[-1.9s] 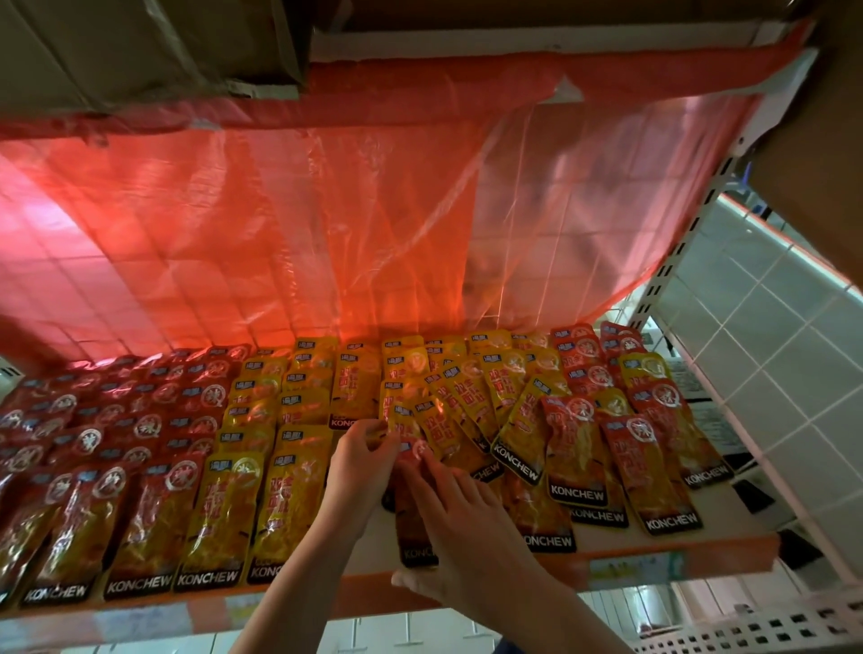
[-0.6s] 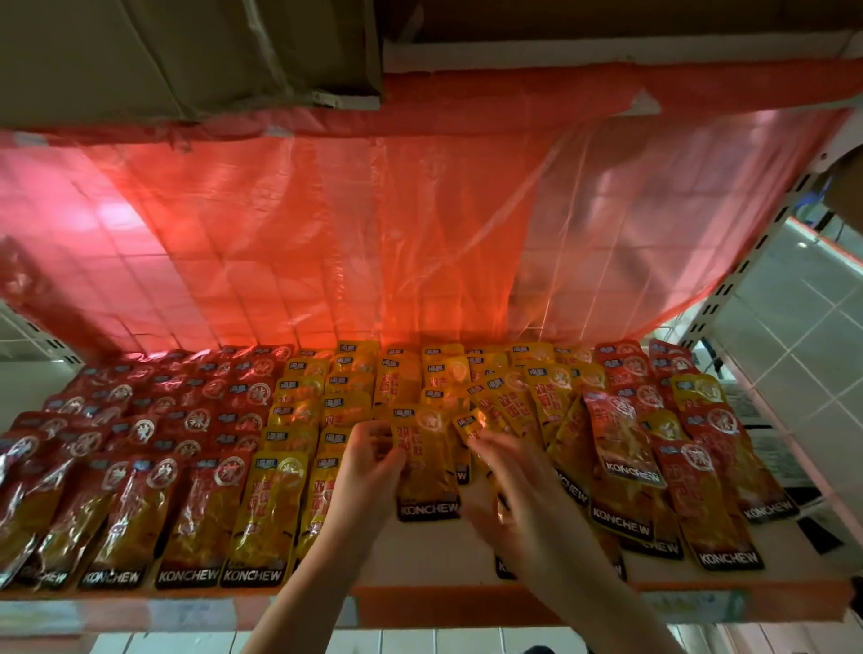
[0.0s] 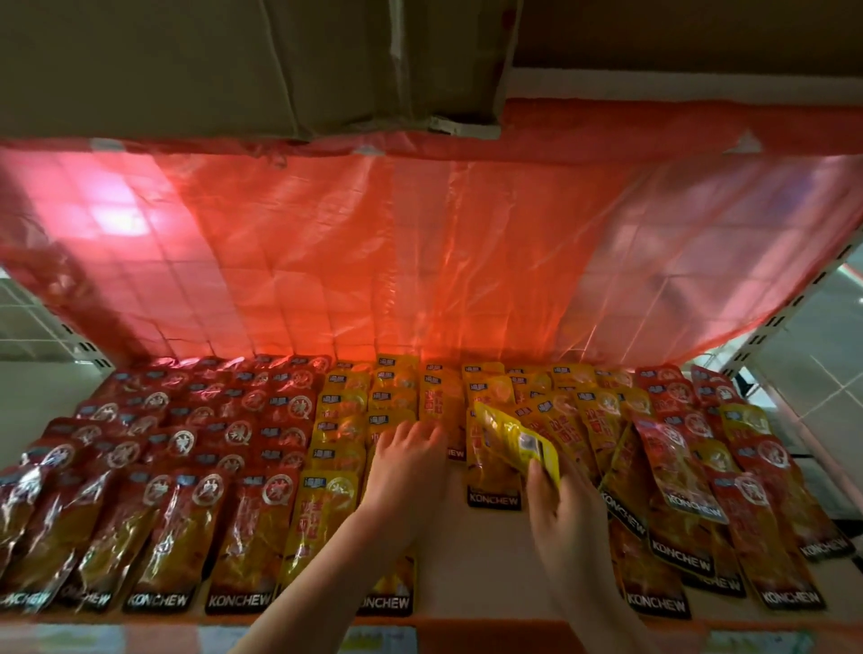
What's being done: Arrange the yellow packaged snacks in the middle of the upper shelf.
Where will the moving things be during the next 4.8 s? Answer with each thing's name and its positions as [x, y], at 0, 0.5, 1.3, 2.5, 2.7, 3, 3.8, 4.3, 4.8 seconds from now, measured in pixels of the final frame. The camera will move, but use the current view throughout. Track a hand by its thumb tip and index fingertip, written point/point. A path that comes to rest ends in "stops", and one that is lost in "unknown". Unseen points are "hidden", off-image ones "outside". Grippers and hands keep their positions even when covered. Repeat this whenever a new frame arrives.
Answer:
yellow KONCHEW snack packet: [516, 444] [483, 422] [438, 424] [431, 426] [429, 422] [444, 417] stops
yellow KONCHEW snack packet: [492, 467] [492, 467] [492, 467] [492, 467] [492, 467] [492, 467] [498, 445] [510, 451] [502, 469]
left hand: [443, 449]/[446, 410] [425, 495]/[433, 454] [428, 466]/[441, 429] [381, 498]/[387, 451] [393, 477]/[397, 440] [423, 478]/[433, 444] [508, 489]/[486, 454] [506, 460]/[500, 447] [472, 477]/[474, 457]
right hand: [528, 464]/[521, 448] [487, 444]/[483, 405] [435, 475]/[450, 418] [423, 461]/[430, 412] [422, 448]/[425, 412] [495, 458]/[484, 435] [512, 503]/[508, 485] [524, 498]/[518, 479] [515, 491]/[512, 456]

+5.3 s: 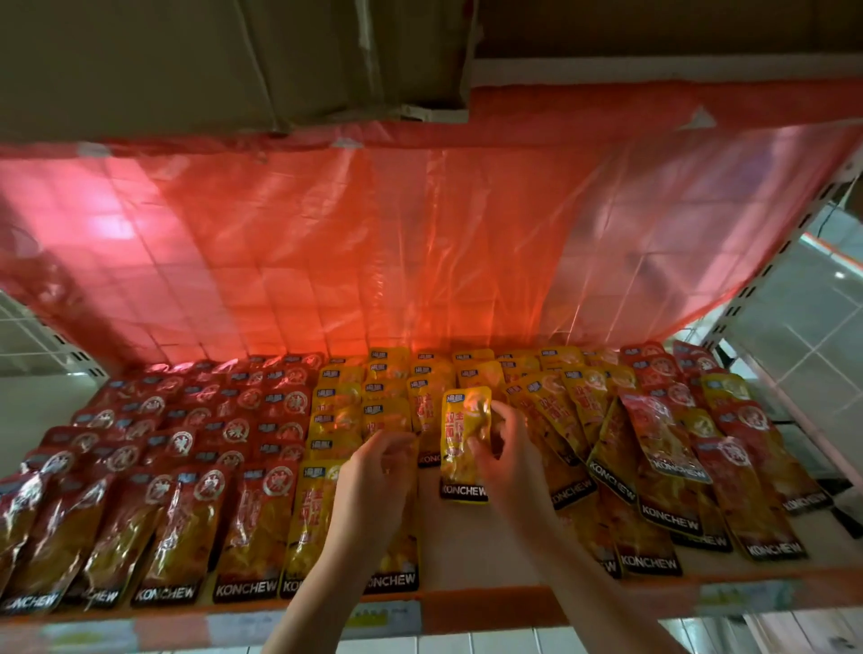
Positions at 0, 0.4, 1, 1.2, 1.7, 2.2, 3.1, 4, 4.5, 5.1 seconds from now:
yellow KONCHEW snack packet: [465, 444] [432, 448] [433, 447] [433, 449] [434, 424] stops
yellow KONCHEW snack packet: [556, 465] [556, 465] [556, 465] [556, 465] [526, 449] [529, 456] [499, 476] [447, 500] [447, 484] [444, 467]
left hand: [403, 446]/[418, 429] [412, 410]/[413, 382] [433, 404]/[434, 381] [441, 402]/[440, 376] [503, 447]/[511, 440] [522, 458]/[514, 430] [466, 466]/[482, 463] [412, 531]/[413, 451] [402, 580]/[409, 492] [378, 437]/[404, 402]
right hand: [468, 435]/[481, 403] [439, 458]/[460, 426] [442, 470]/[454, 443] [444, 456]/[452, 441] [539, 462]/[543, 452] [535, 487]/[543, 470] [507, 457]/[512, 433] [454, 475]/[449, 459] [472, 475]/[460, 460] [380, 566]/[380, 503]

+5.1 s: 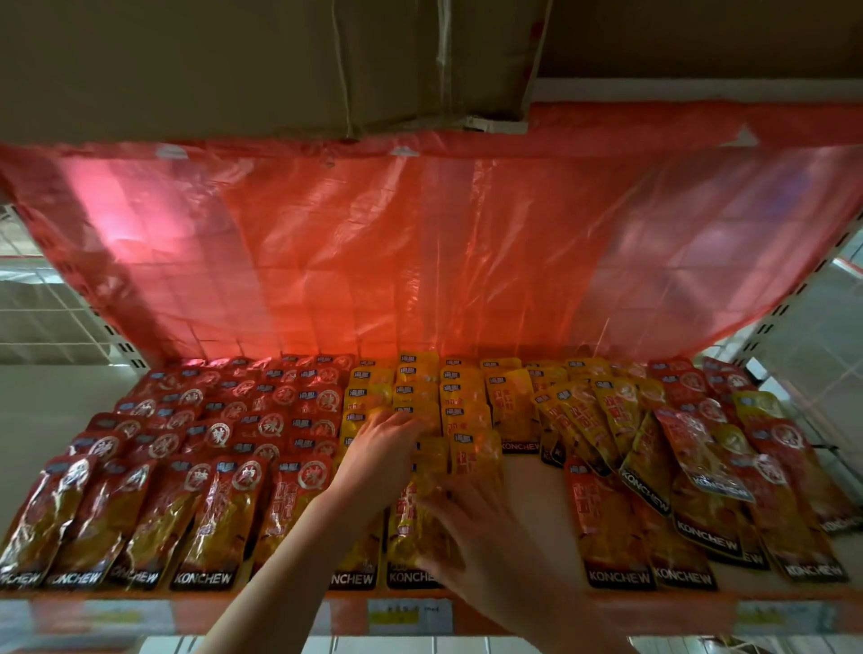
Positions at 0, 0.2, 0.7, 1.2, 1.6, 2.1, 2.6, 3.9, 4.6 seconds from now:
left hand: [410, 437]/[437, 404] [416, 431]/[436, 408] [419, 415]/[430, 406] [379, 424]/[395, 404] [394, 490]/[406, 459] [418, 474]/[418, 447] [440, 496]/[445, 464] [565, 429]/[559, 427] [556, 420]/[550, 421]
right hand: [414, 561]/[414, 500] [419, 567]/[414, 509] [419, 563]/[416, 506] [432, 548]/[428, 528] [428, 536]/[423, 507] [433, 533]/[424, 511] [464, 512]/[469, 464] [588, 481]/[594, 454] [601, 477]/[600, 456]

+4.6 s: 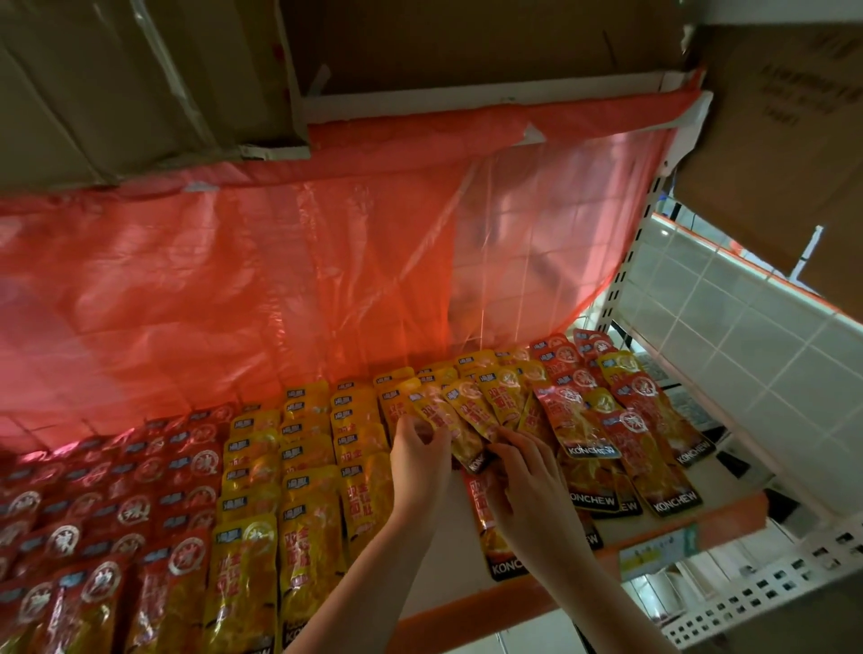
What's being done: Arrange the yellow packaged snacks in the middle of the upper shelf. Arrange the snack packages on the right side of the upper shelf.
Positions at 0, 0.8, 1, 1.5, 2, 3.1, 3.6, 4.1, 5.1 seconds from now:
yellow KONCHEW snack packet: [445, 426] [396, 520] [389, 530] [365, 553] [365, 559] [373, 561] [378, 550] stops
yellow KONCHEW snack packet: [477, 411] [477, 411] [477, 411] [477, 411] [477, 411] [477, 411] [477, 411] [476, 412] [436, 430]
left hand: [443, 425]/[437, 428] [337, 510]/[356, 496] [330, 527]/[342, 508] [340, 542]/[346, 525] [345, 550]/[346, 526] [374, 508]/[384, 490] [454, 445]/[449, 423] [484, 420]/[449, 401] [414, 440]/[418, 423]
right hand: [491, 470]/[490, 448] [390, 494]/[405, 465] [384, 509]/[394, 480] [360, 539]/[376, 489] [368, 529]/[373, 510] [405, 500]/[399, 503] [507, 448]/[505, 443] [501, 454]/[510, 443] [441, 432]/[440, 394]

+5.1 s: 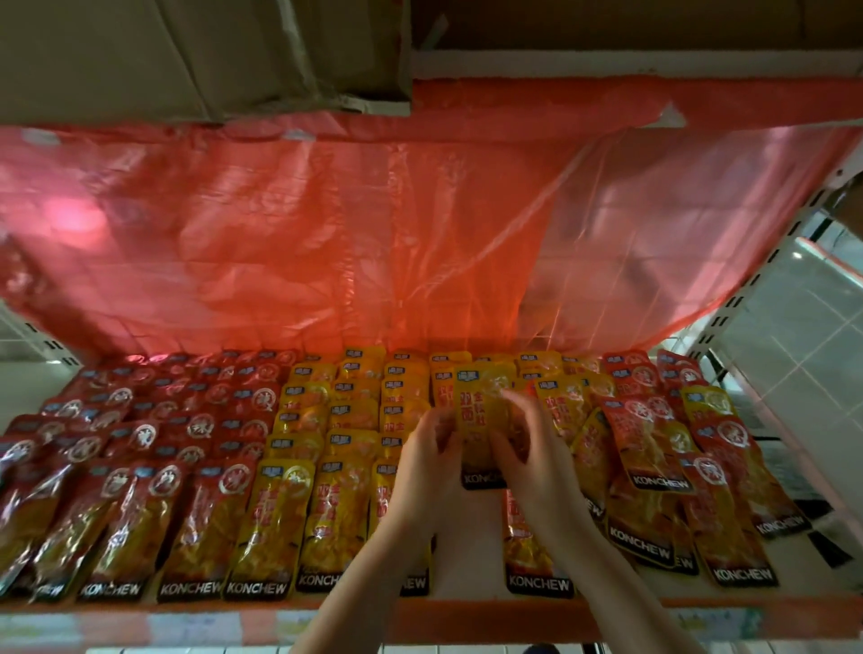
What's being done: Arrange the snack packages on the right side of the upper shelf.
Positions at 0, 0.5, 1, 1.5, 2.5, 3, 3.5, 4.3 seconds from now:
yellow KONCHEW snack packet: [483, 425] [452, 423] [452, 424] [446, 414] [458, 398] stops
left hand: [458, 429]/[465, 413] [418, 442]/[416, 426] [421, 464]/[424, 443] [419, 464]/[423, 440] [489, 463]/[488, 422] [504, 441]/[493, 408] [537, 442]/[539, 425] [566, 419]/[561, 431]
right hand: [488, 428]/[495, 389] [453, 431]/[450, 409] [473, 470]/[459, 416] [460, 464]/[451, 417] [518, 440]/[509, 428] [552, 450]/[544, 433] [590, 472]/[585, 460] [583, 472]/[575, 466]

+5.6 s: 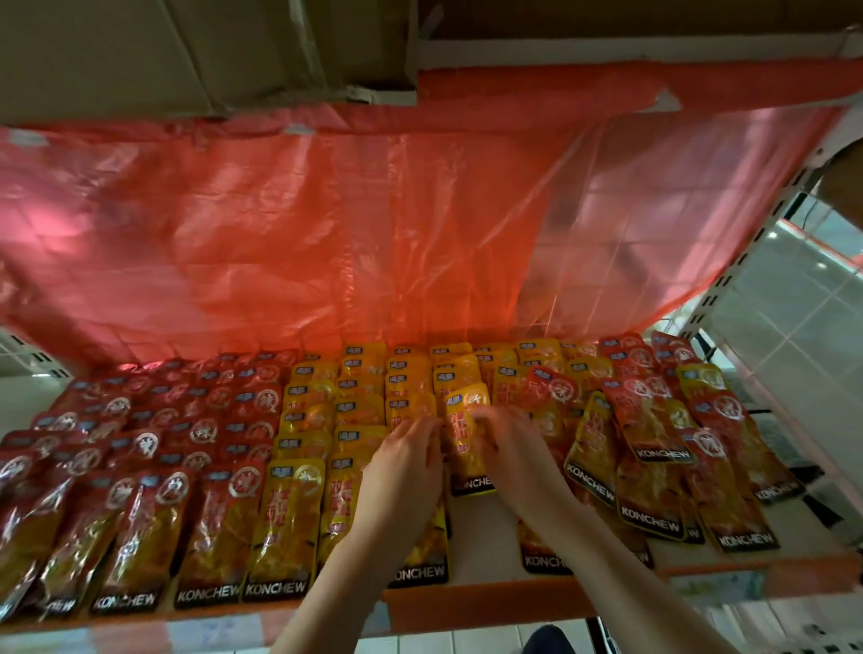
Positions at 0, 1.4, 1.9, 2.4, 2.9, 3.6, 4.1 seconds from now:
yellow KONCHEW snack packet: [469, 438] [467, 418] stops
yellow KONCHEW snack packet: [534, 423] [534, 423] [534, 423] [543, 423] [531, 440] [477, 470] [470, 476]
left hand: [437, 425]/[444, 407] [471, 449]/[479, 426] [518, 442]/[522, 425] [531, 411]/[518, 399] [509, 404]/[512, 407] [446, 421]/[447, 407] [426, 461]/[438, 442]
right hand: [478, 425]/[466, 403] [508, 474]/[503, 441] [551, 467]/[553, 452] [552, 469]/[551, 449] [557, 466]/[555, 447] [483, 458]/[500, 419] [492, 482]/[489, 469]

